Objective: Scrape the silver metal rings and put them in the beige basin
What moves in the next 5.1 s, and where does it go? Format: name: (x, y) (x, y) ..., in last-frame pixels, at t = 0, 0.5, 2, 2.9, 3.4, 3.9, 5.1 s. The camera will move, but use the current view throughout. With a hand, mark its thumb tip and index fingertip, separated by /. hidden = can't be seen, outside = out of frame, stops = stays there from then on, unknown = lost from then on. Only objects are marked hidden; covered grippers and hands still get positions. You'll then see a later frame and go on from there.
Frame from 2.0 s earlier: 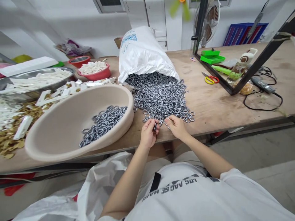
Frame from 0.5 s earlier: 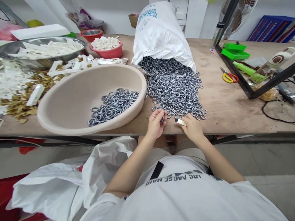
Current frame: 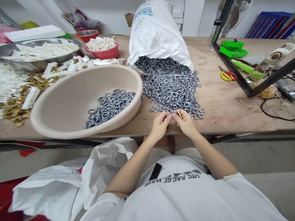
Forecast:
small scraper blade with cream handle: (179, 115) (172, 115) (170, 112) (167, 118) (177, 112) (177, 111) (167, 119)
handful of silver metal rings: (166, 118) (164, 114) (162, 115) (163, 118) (157, 116) (162, 117) (162, 118)
left hand: (172, 116)/(171, 120) (163, 111)/(163, 118) (159, 113)/(162, 116) (164, 109)/(164, 116) (158, 109)/(161, 114) (167, 112)/(167, 115) (164, 110)/(163, 118)
right hand: (172, 115)/(173, 116) (166, 117)/(167, 113) (164, 111)/(165, 116) (166, 121)/(169, 122) (170, 115)/(174, 115) (170, 112)/(172, 118) (165, 121)/(168, 122)

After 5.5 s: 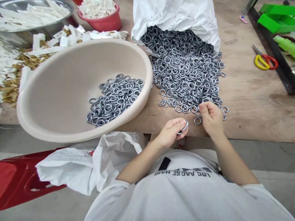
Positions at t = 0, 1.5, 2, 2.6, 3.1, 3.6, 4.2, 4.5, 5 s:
small scraper blade with cream handle: hidden (163, 159) (200, 134) (202, 125) (203, 125) (204, 142) (190, 117) (190, 116) (180, 118)
handful of silver metal rings: hidden hidden hidden hidden hidden (190, 142) (182, 121) (181, 117) (175, 118)
right hand: (200, 106)/(198, 112) (159, 164)/(164, 166) (193, 134)/(191, 134) (200, 128)/(200, 120) (200, 126)/(199, 122) (192, 141)/(190, 139) (182, 118)/(181, 115) (184, 120)/(183, 113) (176, 123)/(181, 123)

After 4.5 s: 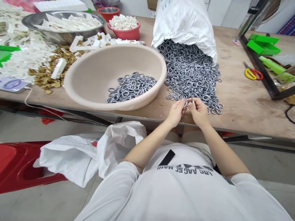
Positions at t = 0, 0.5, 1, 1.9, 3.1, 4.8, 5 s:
small scraper blade with cream handle: (193, 103) (184, 106) (185, 106) (191, 103) (195, 102) (183, 104) (195, 98)
handful of silver metal rings: (186, 104) (181, 105) (182, 104) (178, 103) (187, 104) (168, 104) (177, 103)
left hand: (185, 98)/(184, 107) (182, 96)/(181, 105) (183, 96)/(180, 104) (178, 98)/(181, 101) (188, 102)/(187, 110) (169, 97)/(169, 99) (185, 100)/(181, 102)
right hand: (188, 105)/(187, 102) (181, 109)/(185, 111) (182, 108)/(187, 113) (188, 104)/(190, 104) (188, 103)/(189, 103) (185, 105)/(184, 104) (190, 100)/(189, 101)

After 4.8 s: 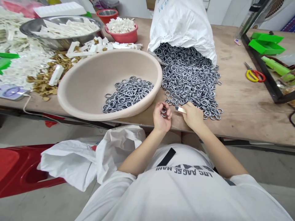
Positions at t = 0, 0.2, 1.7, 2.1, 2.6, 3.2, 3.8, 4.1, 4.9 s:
small scraper blade with cream handle: (181, 110) (192, 105) (186, 109) (191, 106) (191, 106) (181, 113) (180, 113) (180, 113) (191, 108)
handful of silver metal rings: (164, 112) (173, 111) (171, 110) (174, 111) (177, 111) (177, 112) (175, 113) (175, 113) (169, 111)
left hand: (165, 104)/(165, 106) (181, 107)/(178, 109) (172, 103)/(174, 103) (180, 106)/(180, 110) (177, 105)/(178, 114) (177, 107)/(177, 114) (177, 106)/(176, 113) (177, 106)/(176, 114) (171, 102)/(174, 103)
right hand: (183, 111)/(182, 110) (187, 107)/(186, 108) (182, 110)/(185, 108) (183, 105)/(184, 107) (183, 108)/(182, 107) (179, 115)/(183, 118) (178, 116)/(182, 118) (178, 116)/(183, 118) (188, 108)/(190, 109)

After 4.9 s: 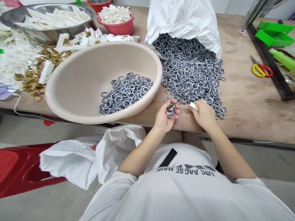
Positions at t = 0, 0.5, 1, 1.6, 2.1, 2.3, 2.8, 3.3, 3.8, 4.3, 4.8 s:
small scraper blade with cream handle: (194, 106) (191, 108) (189, 110) (181, 115) (190, 105) (196, 107) (201, 102) (191, 107) (190, 109) (186, 115) (183, 115)
handful of silver metal rings: (171, 110) (178, 111) (182, 112) (178, 113) (179, 115) (176, 112) (176, 114) (176, 111) stops
left hand: (172, 101)/(176, 102) (180, 104)/(180, 109) (181, 106)/(184, 112) (177, 103)/(178, 114) (178, 105)/(179, 116) (175, 102)/(178, 110) (180, 105)/(181, 105) (184, 108)/(184, 106) (183, 105)/(184, 109) (180, 103)/(181, 111) (180, 103)/(181, 112)

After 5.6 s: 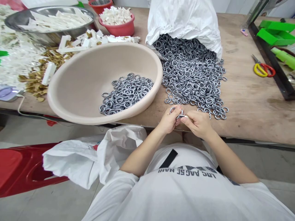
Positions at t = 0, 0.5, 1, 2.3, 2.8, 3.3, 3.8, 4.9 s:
small scraper blade with cream handle: (183, 116) (208, 106) (199, 109) (200, 104) (202, 105) (198, 105) (187, 107) (183, 110)
handful of silver metal rings: (177, 113) (176, 114) (177, 111) (182, 114) (181, 110) (184, 115) (177, 116) (178, 115)
left hand: (182, 105)/(182, 114) (178, 103)/(179, 110) (183, 100)/(183, 101) (188, 103)/(186, 110) (191, 104)/(190, 110) (188, 105)/(187, 113) (182, 101)/(181, 111) (183, 103)/(181, 110)
right hand: (182, 119)/(190, 124) (200, 107)/(205, 109) (198, 110)/(199, 107) (197, 106)/(199, 104) (192, 105)/(193, 105) (190, 106)/(185, 105) (186, 108)/(185, 108) (183, 112)/(186, 116)

